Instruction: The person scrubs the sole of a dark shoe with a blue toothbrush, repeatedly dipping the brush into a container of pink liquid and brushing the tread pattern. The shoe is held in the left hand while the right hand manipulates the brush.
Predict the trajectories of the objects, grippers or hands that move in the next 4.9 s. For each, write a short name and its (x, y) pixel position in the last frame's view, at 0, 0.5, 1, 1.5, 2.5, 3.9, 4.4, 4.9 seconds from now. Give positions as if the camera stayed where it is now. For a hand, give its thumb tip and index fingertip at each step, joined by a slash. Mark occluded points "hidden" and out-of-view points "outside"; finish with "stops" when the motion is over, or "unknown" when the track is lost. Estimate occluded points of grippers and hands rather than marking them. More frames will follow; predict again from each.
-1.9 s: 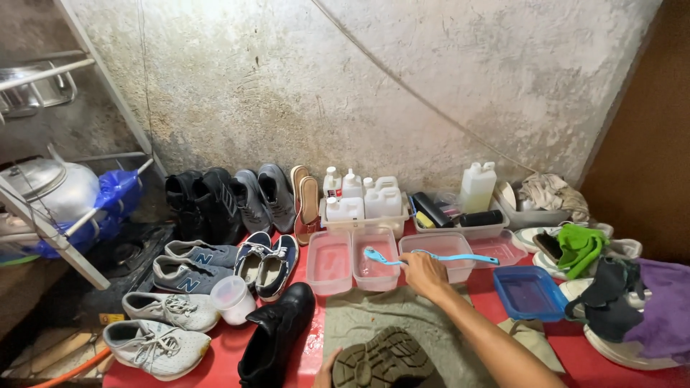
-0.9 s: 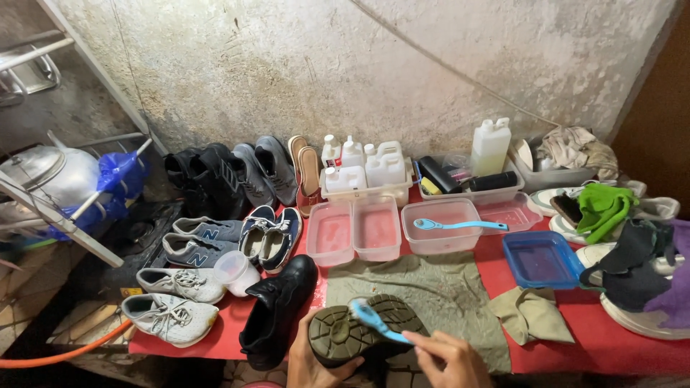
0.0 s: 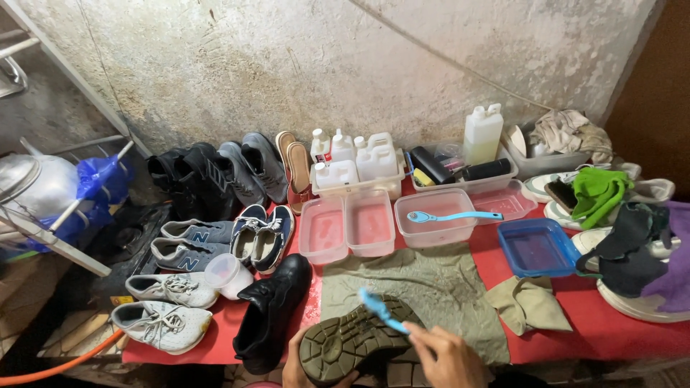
dark shoe with olive tread sole: (358, 337) (360, 339) (359, 340) (357, 341) (366, 336) (353, 307) (351, 297) (366, 296)
blue toothbrush-style brush: (392, 321) (419, 341) (434, 328) (412, 326) (394, 266) (367, 316) (378, 314) (366, 280)
left hand: (359, 372)/(312, 326) (326, 361)/(310, 332) (359, 374)/(313, 328) (358, 377)/(312, 331) (375, 383)/(319, 321) (364, 335)/(319, 281) (367, 310)/(339, 270) (382, 306)/(351, 262)
right hand: (413, 340)/(403, 323) (451, 368)/(437, 343) (459, 345)/(449, 329) (434, 345)/(424, 328) (413, 280)/(406, 269) (393, 327)/(381, 321) (410, 335)/(397, 321) (393, 298)/(382, 281)

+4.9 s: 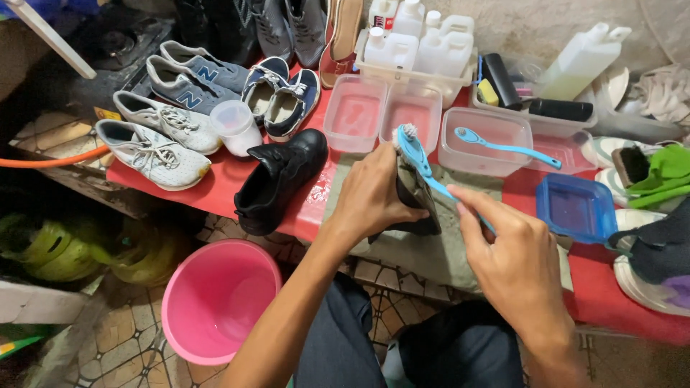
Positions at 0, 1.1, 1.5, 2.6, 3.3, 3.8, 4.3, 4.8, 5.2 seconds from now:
dark shoe with olive tread sole: (412, 199) (401, 210) (399, 214) (391, 230) (392, 242) (392, 196) (393, 204) (400, 211) (402, 209)
blue toothbrush-style brush: (433, 182) (425, 233) (450, 237) (444, 239) (430, 133) (415, 167) (413, 228) (440, 232) (432, 231)
left hand: (425, 215)/(409, 157) (409, 247)/(379, 175) (399, 258)/(363, 182) (383, 271)/(357, 216) (382, 278)/(354, 229) (378, 209)/(356, 167) (376, 232)/(354, 175) (382, 238)/(361, 180) (385, 239)/(367, 180)
right hand: (461, 212)/(450, 190) (449, 263)/(442, 244) (466, 265)/(460, 251) (461, 267)/(456, 249) (444, 144)/(445, 140) (440, 181)/(428, 169) (437, 259)/(429, 236) (461, 259)/(454, 240) (453, 260)/(447, 240)

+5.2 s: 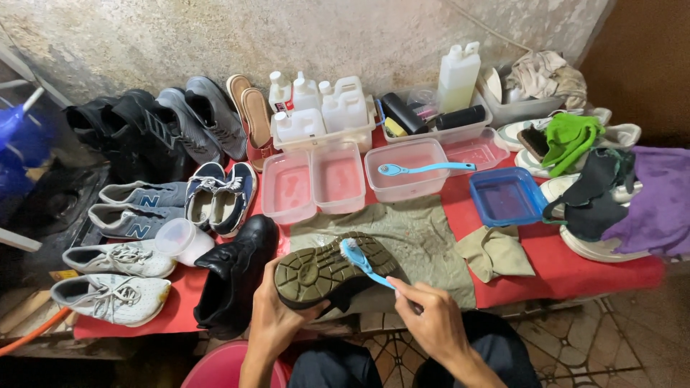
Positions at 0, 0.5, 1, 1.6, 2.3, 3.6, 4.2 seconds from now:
dark shoe with olive tread sole: (333, 269) (339, 270) (338, 275) (336, 281) (337, 292) (334, 293) (334, 297)
blue toothbrush-style brush: (373, 275) (355, 283) (367, 282) (375, 287) (406, 264) (388, 288) (378, 275)
left hand: (327, 305)/(293, 257) (334, 306)/(301, 255) (332, 311)/(296, 265) (329, 322)/(294, 275) (329, 338)/(289, 296) (332, 334)/(284, 298) (333, 345)/(291, 300)
right hand: (402, 294)/(389, 278) (386, 306)/(373, 287) (396, 305)/(383, 286) (399, 305)/(390, 288) (427, 282)/(419, 269) (412, 308)/(402, 290) (402, 295)/(394, 274)

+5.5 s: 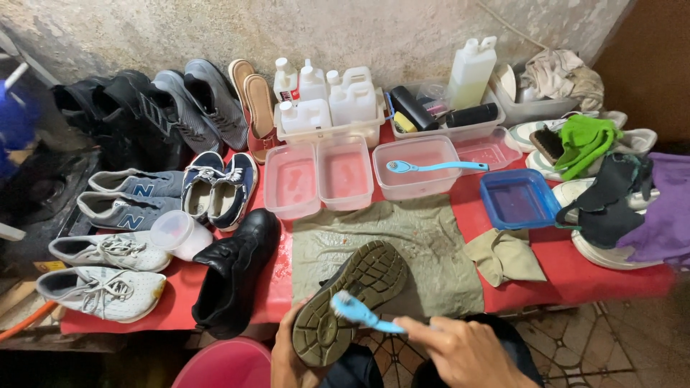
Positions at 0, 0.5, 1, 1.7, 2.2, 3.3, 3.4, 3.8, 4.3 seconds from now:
dark shoe with olive tread sole: (349, 300) (352, 299) (338, 258) (346, 271) (347, 279) (339, 277) (342, 282) (347, 282) (350, 280)
blue toothbrush-style brush: (377, 323) (355, 185) (348, 222) (382, 268) (399, 231) (398, 259) (393, 267) (362, 289) (359, 295)
left hand: (342, 347)/(303, 301) (346, 344)/(310, 299) (336, 283)/(292, 238) (341, 305)/(298, 260) (348, 320)/(298, 274) (340, 315)/(291, 273) (343, 320)/(293, 280) (345, 324)/(297, 283) (347, 321)/(300, 277)
right hand: (427, 345)/(396, 319) (384, 189)/(380, 199) (379, 229)/(367, 222) (416, 291)/(412, 295) (402, 254)/(414, 260) (412, 286)/(397, 258) (405, 295)/(393, 271) (379, 321)/(367, 291) (377, 329)/(365, 298)

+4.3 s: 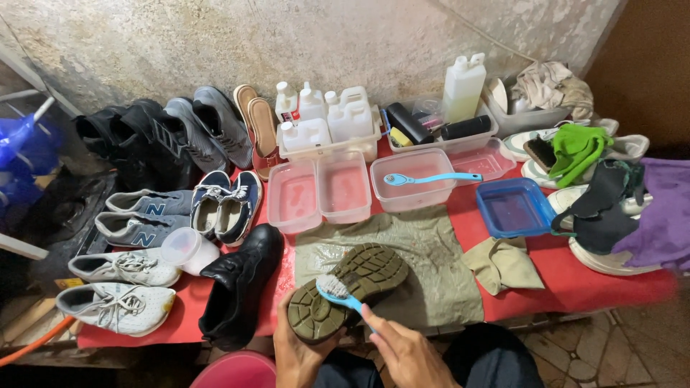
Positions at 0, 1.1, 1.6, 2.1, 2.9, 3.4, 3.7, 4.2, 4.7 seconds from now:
blue toothbrush-style brush: (356, 305) (369, 296) (366, 315) (369, 329) (375, 315) (406, 277) (392, 270) (402, 274) (412, 277)
left hand: (344, 331)/(299, 288) (345, 338)/(298, 297) (346, 335)/(299, 294) (342, 335)/(297, 296) (346, 334)/(300, 295) (345, 343)/(295, 309) (347, 344)/(298, 309) (342, 342)/(298, 304) (337, 341)/(298, 301)
right hand: (374, 339)/(361, 308) (387, 330)/(375, 295) (386, 353)/(376, 317) (393, 373)/(381, 332) (395, 359)/(388, 322) (413, 306)/(411, 276) (404, 298)/(395, 271) (419, 303)/(406, 273) (432, 305)/(416, 276)

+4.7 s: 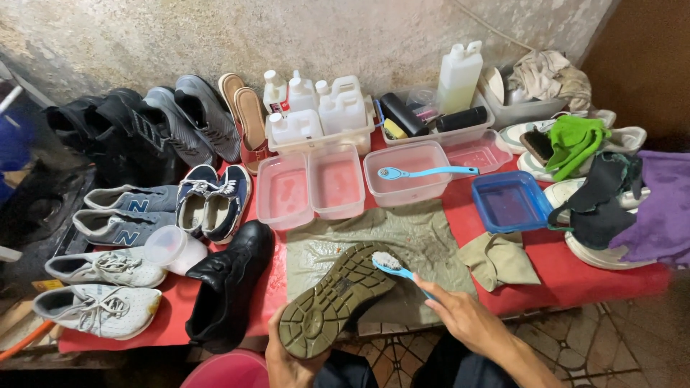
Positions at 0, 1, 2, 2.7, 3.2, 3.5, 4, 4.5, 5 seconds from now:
dark shoe with olive tread sole: (337, 297) (340, 298) (331, 285) (341, 287) (340, 295) (346, 299) (349, 301) (341, 277) (350, 277)
blue toothbrush-style brush: (408, 275) (420, 272) (340, 237) (435, 266) (411, 263) (370, 213) (330, 193) (390, 264) (374, 268)
left hand: (330, 343)/(290, 302) (343, 346)/(294, 303) (329, 323)/(291, 276) (335, 331)/(293, 285) (336, 339)/(291, 297) (344, 340)/(302, 305) (364, 353)/(303, 310) (344, 312)/(302, 268) (348, 315)/(307, 266)
right hand: (427, 303)/(411, 274) (445, 297)/(425, 270) (388, 253)/(356, 240) (481, 293)/(444, 265) (454, 285)/(424, 263) (397, 225)/(389, 216) (369, 195)/(355, 206) (404, 290)/(390, 262) (388, 298)/(376, 264)

